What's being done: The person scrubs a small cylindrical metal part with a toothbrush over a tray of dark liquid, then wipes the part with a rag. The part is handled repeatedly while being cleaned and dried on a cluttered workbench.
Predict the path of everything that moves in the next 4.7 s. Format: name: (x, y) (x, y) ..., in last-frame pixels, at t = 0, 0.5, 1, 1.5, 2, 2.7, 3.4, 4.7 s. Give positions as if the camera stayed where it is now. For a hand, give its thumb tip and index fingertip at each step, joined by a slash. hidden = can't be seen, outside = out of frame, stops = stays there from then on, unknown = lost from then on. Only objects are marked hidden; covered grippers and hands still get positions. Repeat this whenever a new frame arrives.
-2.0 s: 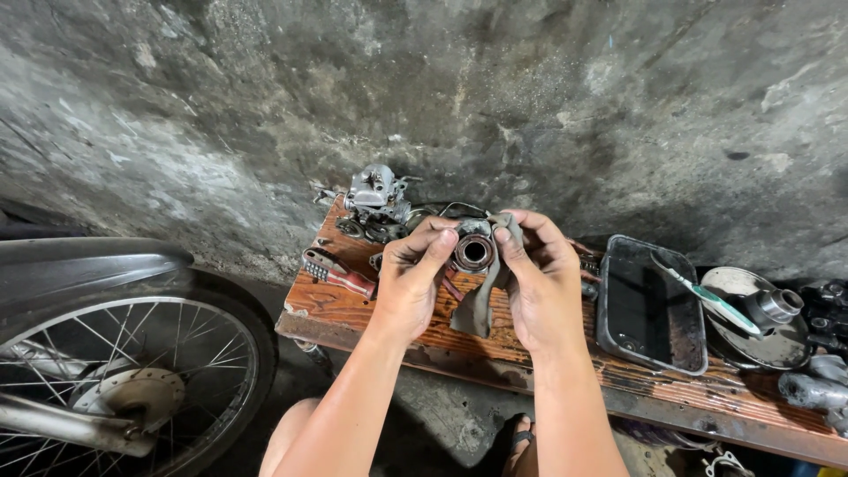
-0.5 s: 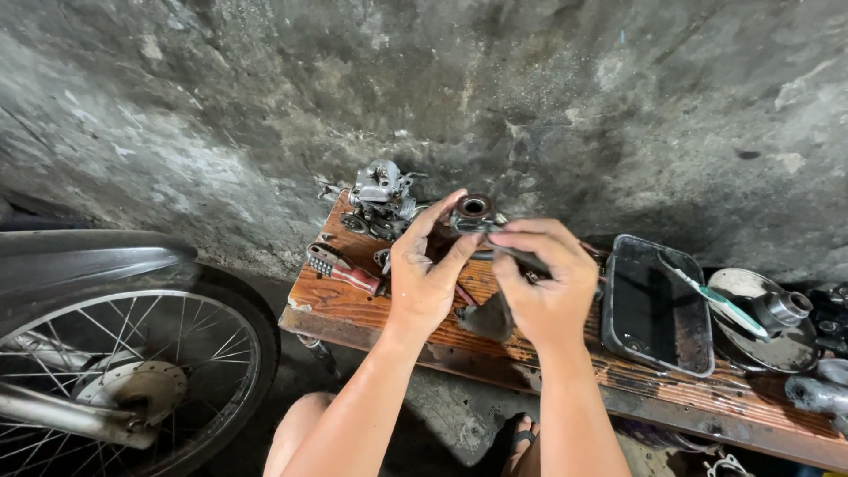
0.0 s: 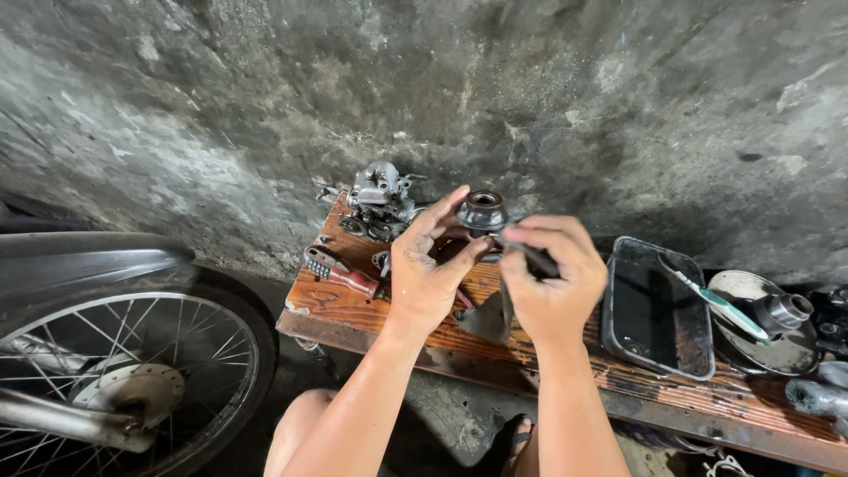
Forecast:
cylindrical metal carburetor slide with diaphragm and needle: (482, 213) (482, 213) (493, 213) (492, 215) (489, 212) (497, 223) (491, 223) (482, 224)
grey rag: (502, 294) (508, 296) (510, 297) (508, 298) (521, 292) (518, 294) (512, 287) (503, 269)
left hand: (490, 240)/(462, 186) (499, 236)/(466, 182) (496, 236)/(478, 184) (501, 240)/(478, 191) (497, 235)/(475, 184) (505, 251)/(486, 191) (498, 247)/(481, 196) (480, 237)/(477, 194)
right hand: (513, 237)/(505, 232) (525, 239)/(518, 231) (508, 238)/(511, 231) (511, 237)/(513, 233) (535, 234)/(532, 227) (531, 243)/(527, 233) (516, 246)/(510, 236) (490, 250)/(481, 240)

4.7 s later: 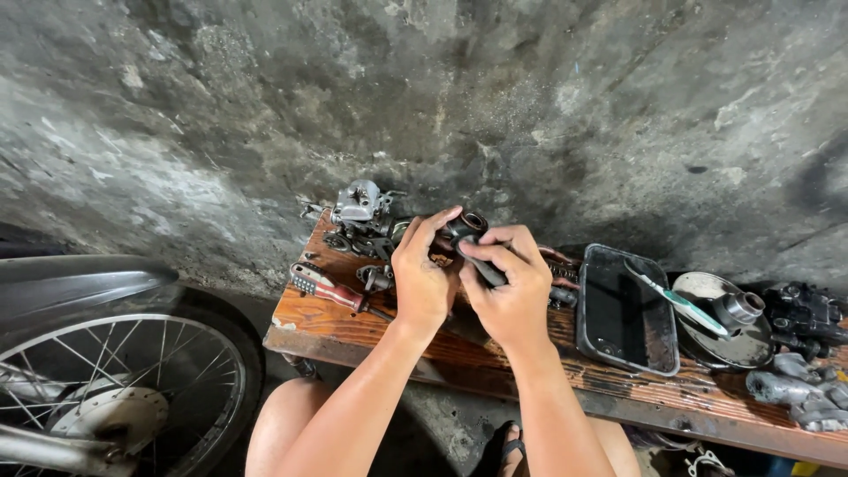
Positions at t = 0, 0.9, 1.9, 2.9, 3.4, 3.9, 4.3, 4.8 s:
cylindrical metal carburetor slide with diaphragm and needle: (464, 231) (465, 241) (461, 242) (487, 237) (483, 233) (493, 236) (470, 254) (458, 243)
grey rag: (485, 273) (481, 303) (482, 303) (508, 310) (501, 306) (526, 270) (493, 298) (507, 286)
left hand: (462, 243)/(458, 203) (466, 253)/(472, 233) (454, 246)/(462, 232) (469, 252)/(471, 223) (474, 248)/(459, 246) (490, 262)/(478, 261) (476, 247)/(487, 233) (451, 231)/(471, 217)
right hand: (472, 255)/(464, 246) (494, 255)/(479, 261) (482, 262)/(470, 253) (498, 244)/(508, 234) (482, 248)/(504, 243) (510, 241)/(523, 248) (486, 251)/(496, 268) (513, 234)/(514, 232)

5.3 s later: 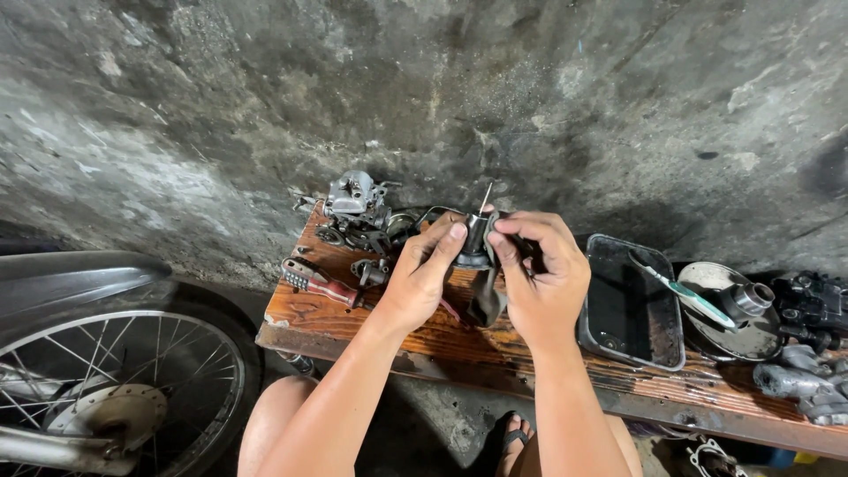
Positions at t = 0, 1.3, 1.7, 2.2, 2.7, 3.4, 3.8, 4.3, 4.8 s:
cylindrical metal carburetor slide with diaphragm and needle: (474, 242) (486, 230) (482, 225) (480, 218) (477, 235) (471, 227) (469, 228) (480, 236) (471, 233)
grey rag: (490, 285) (498, 284) (515, 256) (499, 268) (493, 272) (483, 273) stops
left hand: (462, 227)/(489, 228) (481, 251)/(471, 200) (480, 249)/(466, 202) (476, 245)/(447, 192) (477, 256)/(451, 192) (474, 238)/(472, 245) (473, 244)/(476, 241) (480, 255)/(484, 252) (487, 256)/(480, 257)
right hand: (493, 228)/(498, 224) (493, 240)/(492, 241) (545, 214)/(587, 198) (514, 231)/(523, 223) (500, 234)/(487, 220) (485, 246)/(483, 222) (487, 246)/(481, 217) (511, 235)/(498, 242) (493, 239)/(483, 225)

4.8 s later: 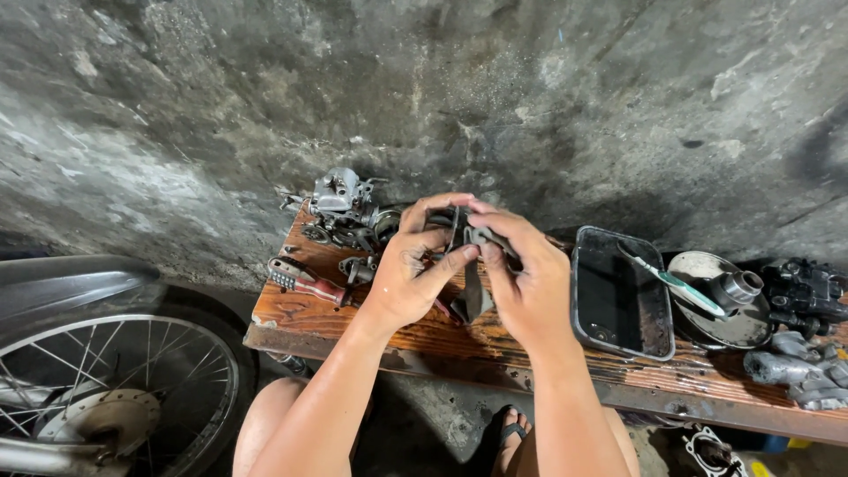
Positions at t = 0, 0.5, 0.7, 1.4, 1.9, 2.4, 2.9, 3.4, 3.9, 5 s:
grey rag: (477, 270) (473, 282) (473, 280) (472, 280) (467, 277) (468, 279) (465, 284) (466, 286) (474, 283) (483, 277)
left hand: (478, 253)/(472, 255) (479, 257)/(470, 265) (475, 254)/(465, 266) (469, 253)/(460, 274) (463, 250)/(456, 274) (461, 246)/(469, 260) (464, 245)/(459, 262) (467, 250)/(450, 274) (468, 258)/(473, 270) (463, 244)/(452, 262)
right hand: (484, 237)/(473, 223) (494, 229)/(481, 220) (482, 248)/(475, 225) (479, 252)/(475, 225) (482, 243)/(472, 218) (478, 250)/(467, 229) (471, 247)/(467, 229) (473, 257)/(465, 237) (478, 264)/(482, 232) (491, 260)/(493, 251)

